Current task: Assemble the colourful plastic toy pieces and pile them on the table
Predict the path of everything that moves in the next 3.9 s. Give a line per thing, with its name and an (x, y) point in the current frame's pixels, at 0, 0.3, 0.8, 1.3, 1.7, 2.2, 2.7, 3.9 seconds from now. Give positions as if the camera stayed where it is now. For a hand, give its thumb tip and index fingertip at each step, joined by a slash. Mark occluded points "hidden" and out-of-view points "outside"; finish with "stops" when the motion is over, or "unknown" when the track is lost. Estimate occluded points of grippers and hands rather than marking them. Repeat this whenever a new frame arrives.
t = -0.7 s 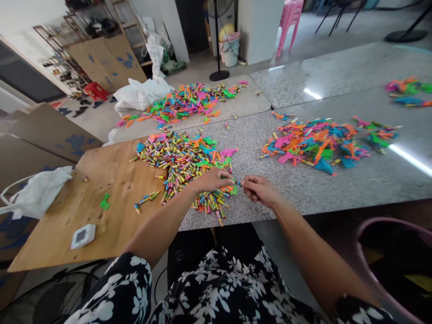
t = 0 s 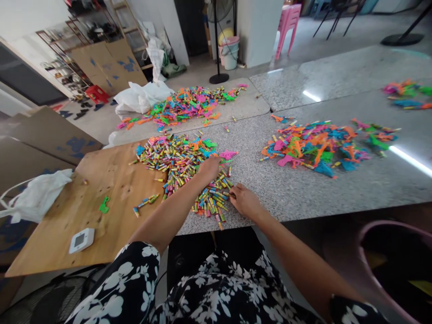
orange plastic toy gun: hidden (213, 159) (215, 164) (217, 163) (219, 163) (238, 172) hidden hidden
yellow striped toy tube: hidden (236, 179) (235, 174) (237, 175) (237, 176) (249, 178) hidden hidden
pink plastic toy gun: (228, 155) (228, 155) (228, 155) (228, 155) (228, 155) (228, 155) (228, 155) (226, 174)
small striped toy tube: hidden hidden hidden hidden hidden hidden (229, 184) (235, 172)
left hand: (223, 170)/(222, 165) (214, 159)/(210, 160) (228, 164)/(219, 159) (230, 166)/(221, 159) (229, 165)/(222, 159) (232, 167)/(230, 166) (230, 177)/(225, 170) (232, 166)/(229, 171)
right hand: (232, 196)/(231, 196) (235, 183)/(237, 185) (237, 177)/(237, 175) (240, 177)/(239, 176) (239, 180)/(238, 177) (254, 179)/(253, 177) (230, 186)/(230, 184) (233, 174)/(231, 172)

